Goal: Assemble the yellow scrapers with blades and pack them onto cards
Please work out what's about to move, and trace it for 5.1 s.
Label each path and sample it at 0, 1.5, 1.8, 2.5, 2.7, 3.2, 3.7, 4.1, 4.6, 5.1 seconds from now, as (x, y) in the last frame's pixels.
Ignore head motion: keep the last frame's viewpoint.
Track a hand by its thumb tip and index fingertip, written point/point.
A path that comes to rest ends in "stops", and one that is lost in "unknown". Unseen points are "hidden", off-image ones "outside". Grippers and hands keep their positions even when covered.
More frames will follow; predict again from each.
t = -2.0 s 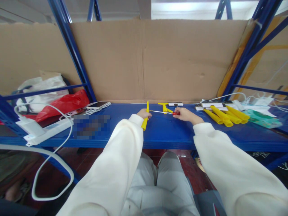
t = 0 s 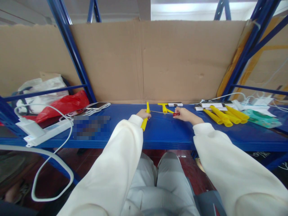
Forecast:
yellow scraper: (147, 115) (147, 115) (147, 115) (147, 115) (147, 116) (148, 116) (157, 108) stops
red-handled screwdriver: (171, 114) (171, 114) (172, 114) (173, 114) (174, 115) (178, 114) stops
left hand: (150, 117)/(150, 115) (150, 117)/(150, 116) (150, 117)/(150, 116) (150, 117)/(150, 116) (150, 117)/(150, 116) (152, 114)/(153, 113) (153, 112)/(160, 106) (152, 115)/(161, 111) (153, 116)/(160, 112) (153, 114)/(159, 110)
right hand: (173, 117)/(174, 115) (174, 116)/(175, 116) (174, 115)/(174, 116) (175, 116)/(175, 116) (176, 117)/(177, 117) (184, 113)/(180, 113) (181, 114)/(179, 114) stops

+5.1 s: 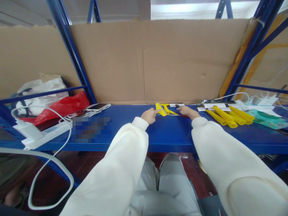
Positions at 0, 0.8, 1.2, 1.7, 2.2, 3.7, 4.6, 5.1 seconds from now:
yellow scraper: (158, 111) (159, 113) (159, 113) (160, 113) (160, 112) (159, 110) (150, 109) (152, 115)
left hand: (154, 115)/(160, 110) (155, 117)/(161, 111) (155, 117)/(161, 112) (156, 117)/(162, 112) (156, 117)/(163, 112) (155, 118)/(162, 109) (153, 109)/(150, 99) (155, 115)/(153, 105)

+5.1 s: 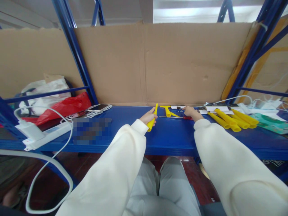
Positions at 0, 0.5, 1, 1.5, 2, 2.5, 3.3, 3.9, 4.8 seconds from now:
left hand: (157, 117)/(154, 107) (158, 118)/(156, 107) (159, 119)/(158, 108) (159, 119)/(157, 108) (160, 116)/(160, 107) (164, 118)/(165, 109) stops

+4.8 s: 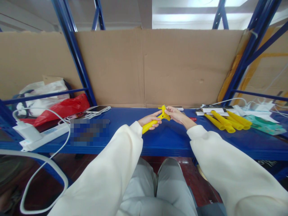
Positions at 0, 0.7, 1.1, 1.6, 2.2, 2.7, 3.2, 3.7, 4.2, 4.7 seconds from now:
yellow scraper: (156, 121) (158, 122) (158, 122) (158, 122) (158, 123) (155, 119) (149, 121) stops
red-handled screwdriver: (192, 119) (192, 119) (192, 119) (192, 119) (192, 119) (192, 119) (179, 120) (178, 119) (176, 114) (176, 114)
left hand: (162, 120)/(163, 110) (163, 122)/(162, 110) (163, 122)/(163, 110) (163, 123)/(164, 110) (163, 122)/(163, 110) (159, 118)/(158, 107) (153, 119)/(151, 109) stops
right hand: (162, 111)/(164, 111) (162, 112)/(164, 112) (162, 112)/(164, 112) (162, 112)/(163, 114) (163, 112)/(164, 114) (169, 109)/(172, 111) (181, 120)/(182, 119) (180, 122)/(182, 120) (177, 118)/(180, 116) (177, 118)/(181, 116)

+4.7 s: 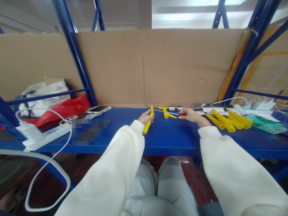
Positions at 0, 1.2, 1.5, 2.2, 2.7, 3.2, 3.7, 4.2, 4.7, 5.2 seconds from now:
right hand: (177, 118)/(181, 115) (178, 118)/(181, 116) (178, 118)/(181, 116) (174, 119)/(180, 115) (175, 116)/(176, 115) (175, 115)/(176, 115) (176, 115)/(177, 115) (176, 116)/(176, 114) (174, 116)/(175, 114) (174, 117)/(176, 118)

